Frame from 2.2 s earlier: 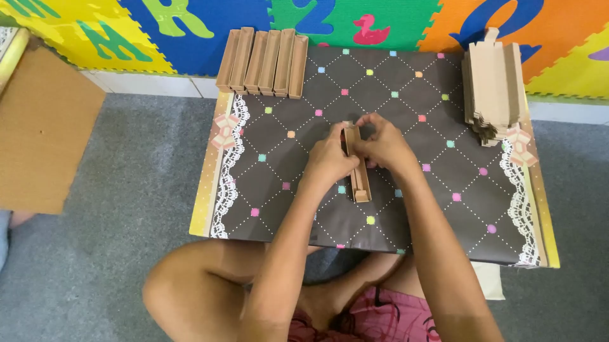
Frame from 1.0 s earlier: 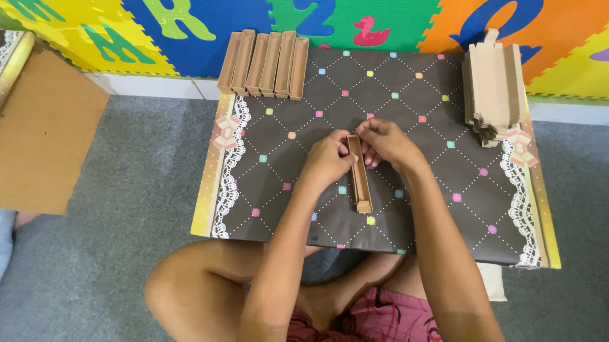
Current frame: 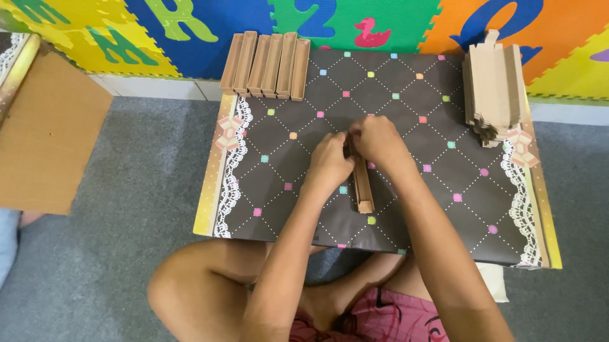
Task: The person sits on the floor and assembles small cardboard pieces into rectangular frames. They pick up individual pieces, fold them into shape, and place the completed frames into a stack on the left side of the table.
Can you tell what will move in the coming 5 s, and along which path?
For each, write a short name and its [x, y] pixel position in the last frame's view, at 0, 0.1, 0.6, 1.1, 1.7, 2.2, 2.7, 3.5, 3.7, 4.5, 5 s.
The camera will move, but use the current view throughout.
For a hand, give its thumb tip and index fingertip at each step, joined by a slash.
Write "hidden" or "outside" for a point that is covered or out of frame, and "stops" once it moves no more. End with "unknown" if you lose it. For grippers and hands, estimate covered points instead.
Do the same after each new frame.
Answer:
narrow folded cardboard tray: [361, 175] [361, 174] [360, 174] [361, 175] [372, 172] [362, 166] [358, 158] [356, 161] [357, 162] [373, 162] [374, 162]
left hand: [352, 159]/[348, 140] [352, 159]/[347, 139] [352, 157]/[347, 142] [352, 158]/[349, 137] [344, 155]/[349, 129] [341, 163]/[345, 158] [338, 164]/[341, 160] [340, 165]/[346, 162] stops
right hand: [357, 141]/[351, 141] [358, 141]/[350, 140] [357, 137]/[352, 136] [363, 141]/[353, 137] [359, 148]/[356, 133] [350, 155]/[349, 151] [368, 168]/[367, 164] [361, 161]/[361, 157] [365, 162]/[365, 158] [395, 155]/[393, 148] [402, 168]/[403, 153]

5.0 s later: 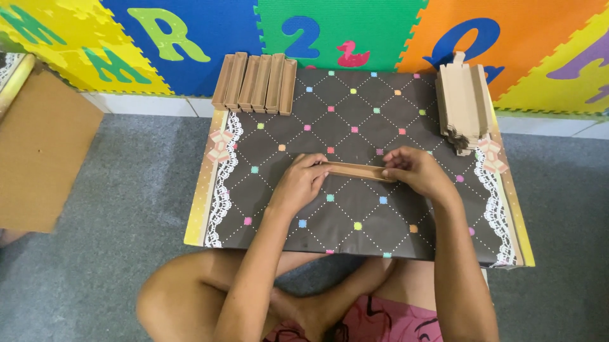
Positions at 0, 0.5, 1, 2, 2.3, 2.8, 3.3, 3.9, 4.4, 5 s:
left hand: [325, 174]/[333, 171] [324, 174]/[333, 170] [324, 174]/[334, 169] [322, 173]/[330, 167] [323, 173]/[331, 168] [324, 176]/[323, 161] [329, 183]/[327, 178] [328, 183]/[329, 182] [328, 182]/[331, 179] [329, 181]/[333, 179]
right hand: [385, 177]/[385, 163] [389, 170]/[388, 160] [384, 177]/[383, 161] [384, 187]/[387, 172] [382, 185]/[386, 178] [383, 183]/[385, 174] [387, 175]/[388, 169] [383, 176]/[384, 171] [378, 181]/[379, 177] [361, 184]/[362, 180]

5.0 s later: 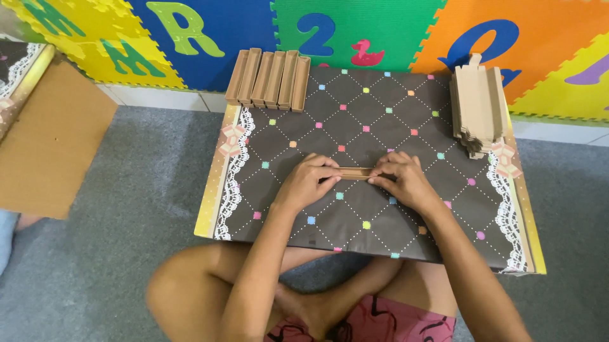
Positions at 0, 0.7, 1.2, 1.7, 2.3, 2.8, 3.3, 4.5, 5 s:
narrow folded cardboard tray: [360, 173] [349, 171] [352, 175] [360, 174] [360, 172] [359, 162] [320, 89] [295, 81] [295, 81]
creased cardboard blank with end tabs: [480, 104] [480, 104] [480, 104] [480, 104] [480, 104] [480, 104] [480, 104] [480, 104] [459, 87]
left hand: [337, 179]/[342, 177] [338, 179]/[340, 176] [338, 180]/[341, 177] [337, 180]/[343, 176] [336, 182]/[337, 163] [333, 170]/[340, 141] [309, 147]/[297, 117] [336, 154]/[343, 141] [420, 127]/[433, 109]
right hand: [369, 183]/[371, 179] [349, 182]/[350, 177] [354, 173]/[354, 170] [377, 174]/[376, 169] [390, 181]/[389, 164] [385, 182]/[382, 179] [329, 124]/[331, 121] [356, 120]/[360, 113] [442, 109]/[449, 108]

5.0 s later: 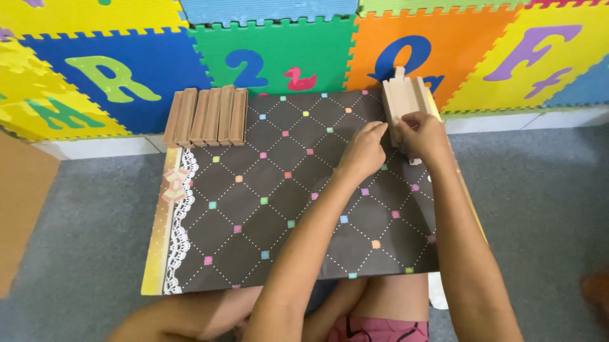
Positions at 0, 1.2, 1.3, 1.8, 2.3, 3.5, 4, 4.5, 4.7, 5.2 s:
creased cardboard blank with end tabs: [406, 103] [419, 107] [416, 102] [337, 159] [319, 189] stops
left hand: [376, 143]/[387, 125] [391, 149]/[402, 131] [390, 149]/[403, 128] [329, 176]/[330, 171] [312, 203]/[311, 202] [320, 202]/[320, 192] [325, 221]/[314, 193] [325, 215]/[316, 196] [312, 203]/[310, 195] [308, 206]/[308, 201]
right hand: [395, 124]/[402, 122] [409, 131]/[410, 125] [411, 128]/[411, 124] [362, 177]/[359, 172] [338, 203]/[338, 200] [329, 201]/[325, 193] [336, 214]/[349, 189] [341, 214]/[346, 193] [343, 204]/[345, 190] [338, 208]/[339, 200]

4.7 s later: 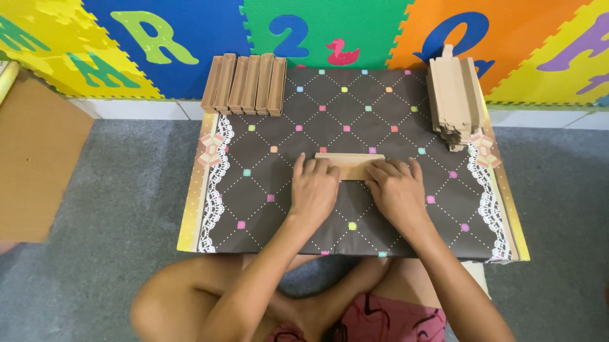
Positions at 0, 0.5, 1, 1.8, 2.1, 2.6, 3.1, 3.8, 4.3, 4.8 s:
creased cardboard blank with end tabs: [350, 167] [353, 166] [353, 176] [355, 186] [355, 180] stops
left hand: [335, 182]/[333, 174] [332, 184]/[333, 179] [331, 185]/[329, 147] [337, 179]/[343, 167] [336, 175]/[341, 170] [337, 183]/[340, 178] [327, 181]/[330, 172] [328, 190]/[334, 169] [331, 189]/[338, 168] [328, 184]/[335, 158]
right hand: [368, 184]/[369, 169] [364, 187]/[364, 178] [375, 183]/[381, 152] [373, 181]/[370, 179] [373, 170]/[370, 170] [353, 192]/[349, 174] [346, 198]/[365, 171] [349, 197]/[375, 172] [351, 197]/[360, 169] [369, 172]/[368, 165]

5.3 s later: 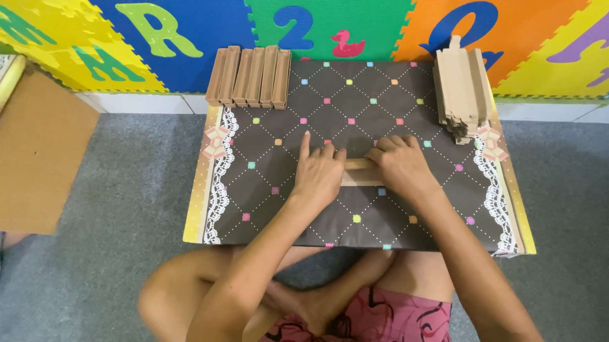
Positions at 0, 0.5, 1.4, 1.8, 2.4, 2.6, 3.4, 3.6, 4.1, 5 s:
creased cardboard blank with end tabs: [358, 172] [355, 176] [354, 180] [359, 180] [358, 179] [359, 177] [358, 156] stops
left hand: [335, 177]/[340, 153] [337, 177]/[343, 172] [342, 194]/[351, 170] [343, 198]/[353, 172] [351, 189]/[336, 171] [340, 181]/[341, 170] [335, 160]/[342, 150] [332, 166]/[339, 163] [338, 183]/[336, 174] [329, 174]/[333, 174]
right hand: [373, 164]/[374, 158] [377, 183]/[366, 172] [362, 199]/[358, 171] [374, 197]/[379, 170] [373, 192]/[375, 173] [381, 180]/[382, 175] [375, 162]/[375, 151] [368, 172]/[358, 159] [367, 176]/[373, 173] [366, 188]/[365, 170]

